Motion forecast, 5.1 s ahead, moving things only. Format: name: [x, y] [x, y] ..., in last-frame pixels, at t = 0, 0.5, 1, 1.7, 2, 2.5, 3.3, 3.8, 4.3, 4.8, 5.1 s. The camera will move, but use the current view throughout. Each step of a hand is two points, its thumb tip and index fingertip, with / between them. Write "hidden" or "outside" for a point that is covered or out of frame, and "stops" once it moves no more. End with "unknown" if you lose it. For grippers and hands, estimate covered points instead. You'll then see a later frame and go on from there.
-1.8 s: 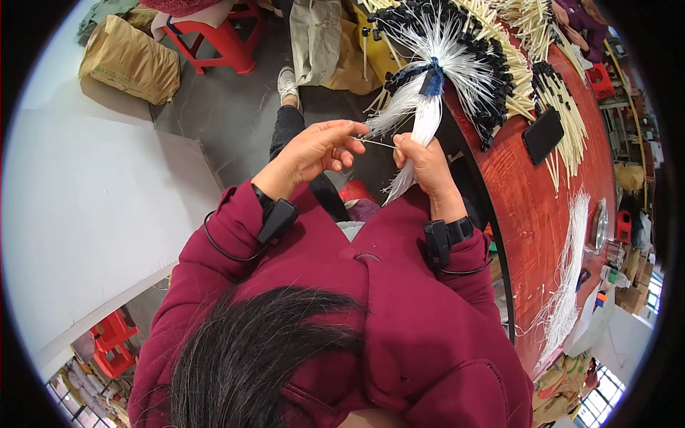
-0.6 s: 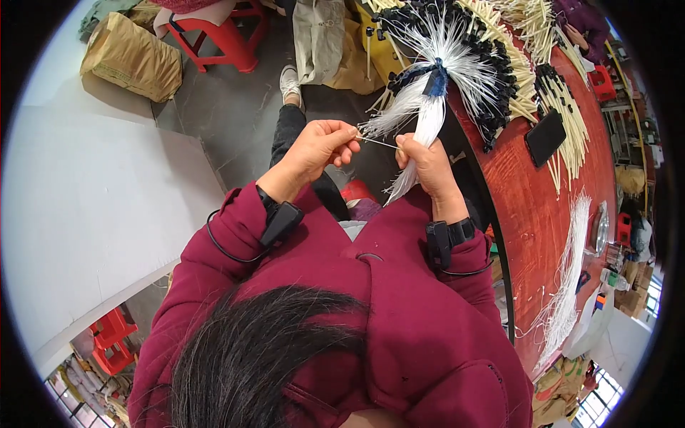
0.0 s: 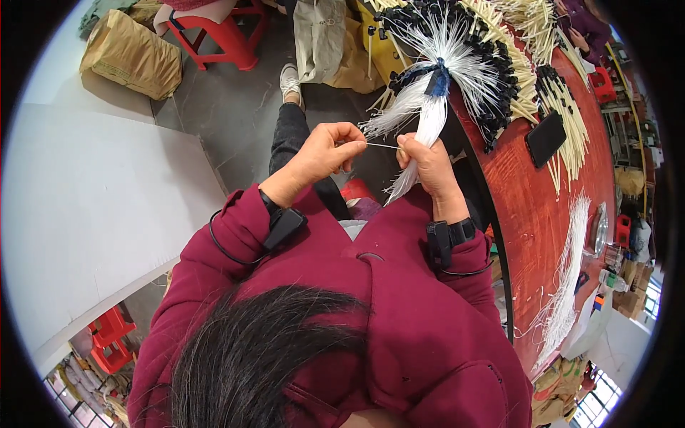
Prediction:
left hand: [364, 139]/[362, 146] [350, 137]/[353, 148] [348, 132]/[348, 140] [347, 126]/[350, 136] [346, 124]/[348, 133] [318, 107]/[316, 115] [380, 147]/[376, 156] [345, 171]/[344, 177] [377, 88]/[380, 92] [353, 156]/[351, 151] [354, 145]/[352, 149]
right hand: [401, 139]/[408, 156] [402, 141]/[409, 158] [405, 140]/[411, 158] [403, 140]/[409, 159] [404, 140]/[410, 158] [407, 133]/[395, 146] [398, 130]/[383, 138] [398, 129]/[391, 144] [398, 131]/[395, 150] stops

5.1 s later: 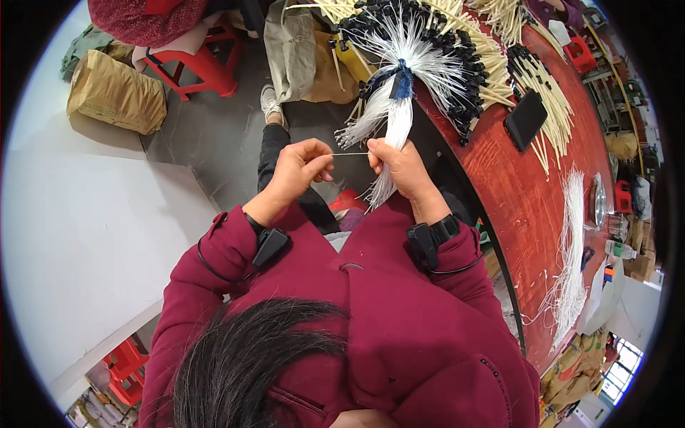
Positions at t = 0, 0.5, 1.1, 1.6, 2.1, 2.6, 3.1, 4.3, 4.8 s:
left hand: [331, 158]/[331, 162] [325, 147]/[324, 152] [310, 140]/[310, 142] [316, 153]/[316, 160] [306, 148]/[316, 159] [302, 145]/[319, 151] [297, 136]/[312, 142] [364, 145]/[368, 142] [360, 141]/[364, 143]
right hand: [372, 141]/[374, 161] [374, 141]/[379, 161] [377, 142]/[385, 164] [377, 145]/[388, 164] [378, 145]/[390, 164] [378, 145]/[389, 164] [378, 146]/[389, 165] [369, 153]/[366, 154] [369, 152]/[365, 154]

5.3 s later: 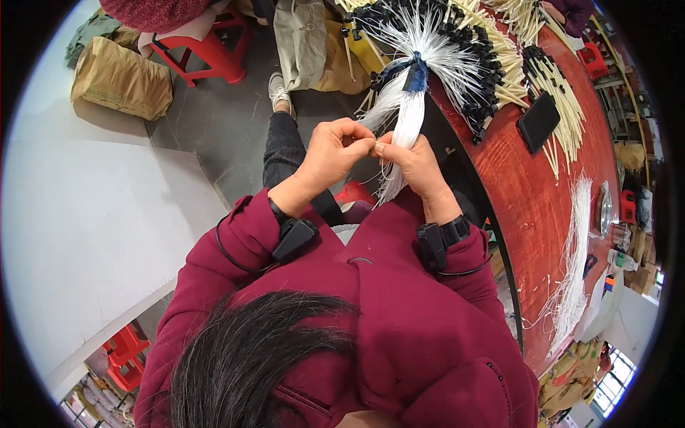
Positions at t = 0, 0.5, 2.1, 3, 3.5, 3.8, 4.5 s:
left hand: [370, 138]/[370, 141] [369, 140]/[369, 137] [367, 145]/[369, 143] [376, 150]/[376, 144] [380, 133]/[383, 133] [376, 119]/[377, 125] [368, 119]/[371, 123]

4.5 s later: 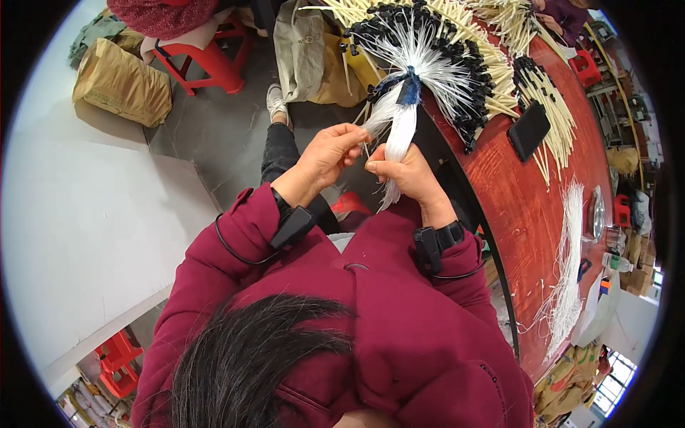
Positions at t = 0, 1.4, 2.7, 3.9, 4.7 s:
white string bundle with blue tie: [405, 112] [404, 115] [389, 90] [407, 92] [418, 93]
left hand: [364, 130]/[367, 134] [340, 115]/[345, 124] [403, 74]/[416, 34] [386, 146]/[391, 161] [394, 160]/[387, 163]
right hand: [371, 165]/[374, 166] [384, 146]/[376, 125] [374, 130]/[366, 141] [407, 129]/[375, 138] [398, 150]/[390, 153]

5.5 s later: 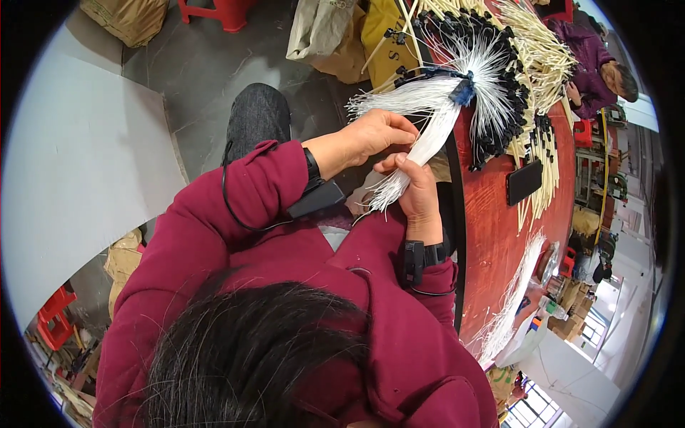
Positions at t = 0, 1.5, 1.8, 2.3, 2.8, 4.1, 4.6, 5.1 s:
white string bundle with blue tie: [447, 112] [444, 106] [438, 107] [435, 106] [430, 105] [442, 104] stops
left hand: [416, 135]/[418, 135] [368, 159]/[366, 163] [397, 149]/[398, 153] [402, 132]/[406, 139] [374, 143]/[373, 140] [373, 127]/[368, 131] [379, 137]/[373, 147] [375, 141]/[371, 149]
right hand: [403, 157]/[392, 157] [406, 129]/[394, 137] [403, 130]/[388, 141] [398, 134]/[388, 139] [385, 133]/[378, 148] [397, 134]/[390, 150] [396, 137]/[391, 153] unknown

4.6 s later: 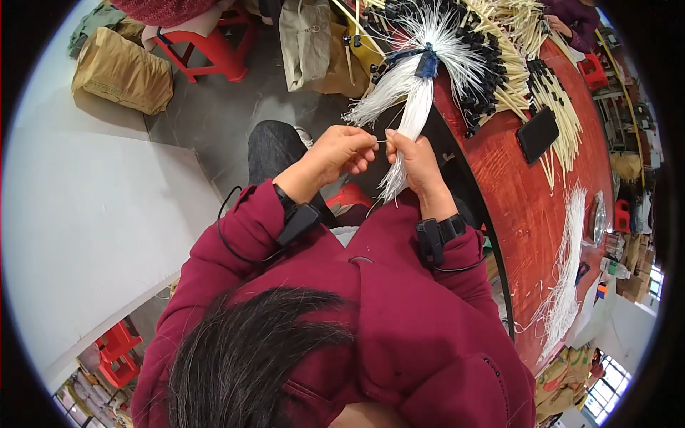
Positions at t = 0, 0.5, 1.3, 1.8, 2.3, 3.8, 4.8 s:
left hand: [373, 135]/[373, 147] [370, 140]/[370, 149] [361, 137]/[363, 147] [366, 142]/[365, 149] [357, 131]/[362, 139] [364, 160]/[358, 167] [379, 154]/[377, 158]

